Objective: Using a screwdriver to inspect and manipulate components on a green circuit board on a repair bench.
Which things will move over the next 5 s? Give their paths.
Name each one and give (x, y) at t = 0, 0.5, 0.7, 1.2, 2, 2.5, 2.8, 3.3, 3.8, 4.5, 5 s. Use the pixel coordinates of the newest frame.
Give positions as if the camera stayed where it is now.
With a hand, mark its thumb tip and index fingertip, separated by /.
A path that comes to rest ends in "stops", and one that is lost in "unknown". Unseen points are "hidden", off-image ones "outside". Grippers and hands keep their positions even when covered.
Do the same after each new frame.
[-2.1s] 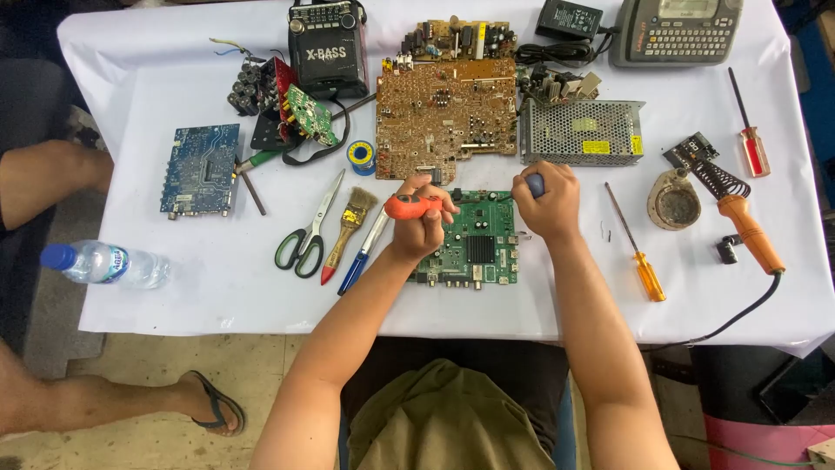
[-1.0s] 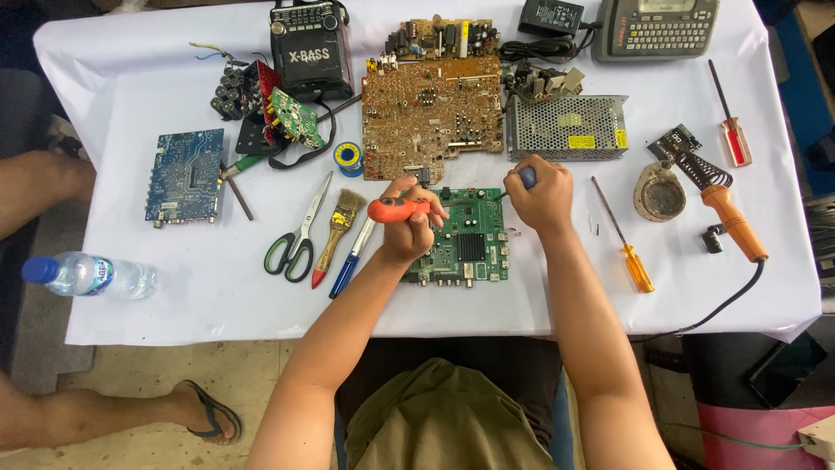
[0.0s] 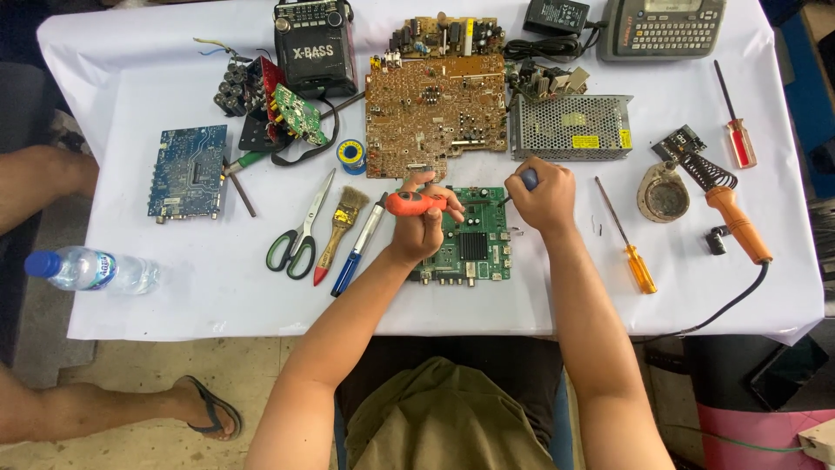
red-orange handled screwdriver: (420, 204) (420, 204) (422, 205) (415, 202) (414, 195) (414, 196) (414, 197) (412, 199) (394, 198) stops
blue handled screwdriver: (528, 180) (527, 179) (532, 178) (528, 178) (528, 179) (529, 180) (531, 178) (528, 177) (529, 176) (505, 185) (501, 185)
left hand: (438, 211)/(433, 176) (438, 212)/(434, 176) (440, 211)/(437, 176) (435, 209)/(430, 175) (430, 203)/(431, 169) (430, 202)/(429, 169) (430, 203)/(428, 169) (431, 204)/(427, 170) (413, 202)/(407, 166) stops
right hand: (516, 178)/(517, 186) (516, 178)/(517, 185) (517, 177)/(520, 182) (516, 178)/(518, 185) (515, 181)/(518, 188) (516, 180)/(518, 187) (517, 176)/(518, 183) (516, 177)/(519, 183) (511, 174)/(514, 177) (488, 177)/(493, 183) (483, 178)/(488, 183)

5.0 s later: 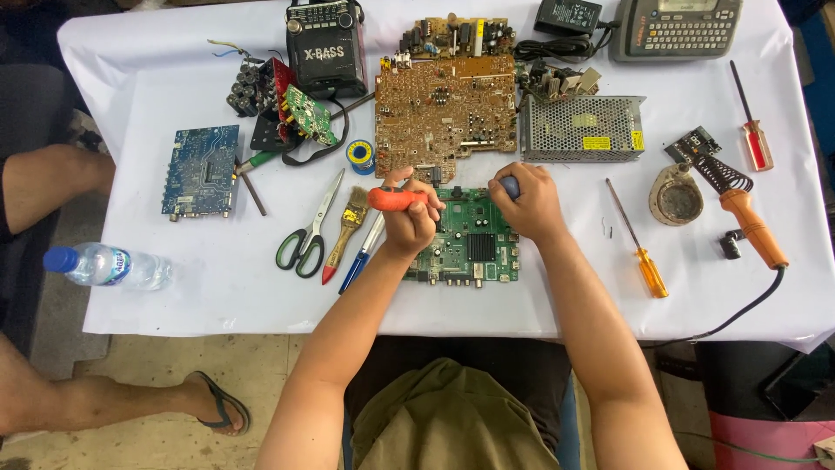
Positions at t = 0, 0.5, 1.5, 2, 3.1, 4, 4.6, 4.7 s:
red-orange handled screwdriver: (401, 200) (394, 198) (382, 194) (385, 198) (359, 163) (381, 186) stops
blue handled screwdriver: (509, 187) (507, 188) (492, 193) (474, 199) (480, 196) (475, 199) stops
left hand: (420, 206)/(414, 171) (414, 204)/(408, 168) (399, 198)/(396, 165) (401, 199)/(400, 166) (368, 175)/(386, 152) (396, 192)/(406, 167) stops
right hand: (490, 180)/(496, 184) (488, 183)/(493, 186) (473, 191)/(477, 185) (459, 201)/(463, 192) (463, 197)/(467, 189) (462, 204)/(464, 194) stops

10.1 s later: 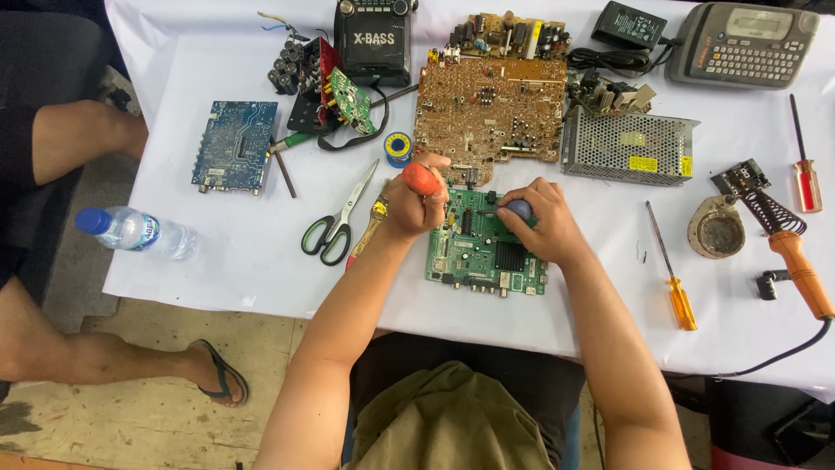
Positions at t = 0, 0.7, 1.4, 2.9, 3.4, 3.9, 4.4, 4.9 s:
left hand: (441, 196)/(450, 169) (442, 195)/(452, 175) (444, 203)/(458, 188) (442, 202)/(457, 181) (441, 202)/(454, 178) (445, 201)/(456, 176) (443, 197)/(454, 171) (443, 198)/(453, 169)

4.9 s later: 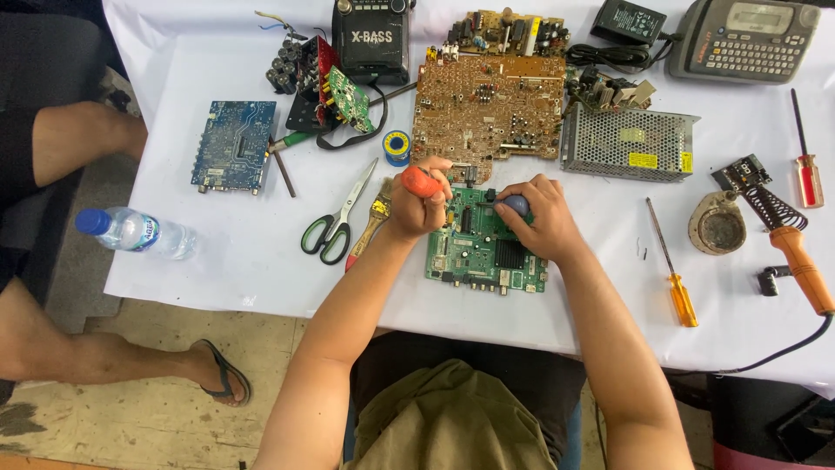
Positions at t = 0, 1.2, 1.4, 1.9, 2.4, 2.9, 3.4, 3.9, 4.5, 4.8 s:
red-orange handled screwdriver: (424, 185) (423, 184) (422, 183) (424, 180) (420, 181) (422, 181) (421, 181) (419, 178) (420, 175) (416, 170)
left hand: (441, 197)/(452, 168) (444, 195)/(453, 171) (440, 197)/(452, 168) (441, 193)/(452, 163) (439, 192)/(449, 162) (441, 191)/(450, 163) (449, 181)/(450, 167) (447, 177)/(445, 161) (439, 176)/(440, 162) (438, 175)/(443, 172)

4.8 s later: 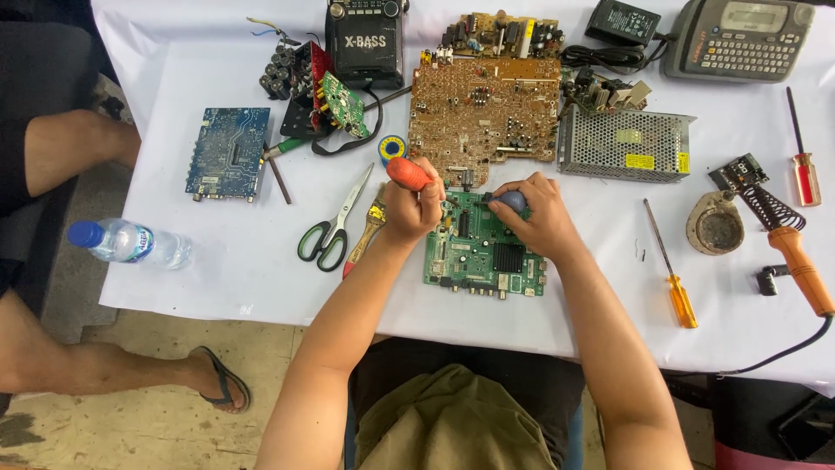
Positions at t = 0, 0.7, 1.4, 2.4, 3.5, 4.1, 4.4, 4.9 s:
blue handled screwdriver: (510, 201) (510, 201) (512, 204) (541, 195) stops
right hand: (492, 202)/(499, 196) (493, 202)/(499, 195) (493, 205)/(498, 199) (522, 183)/(531, 193) (516, 187)/(527, 190) stops

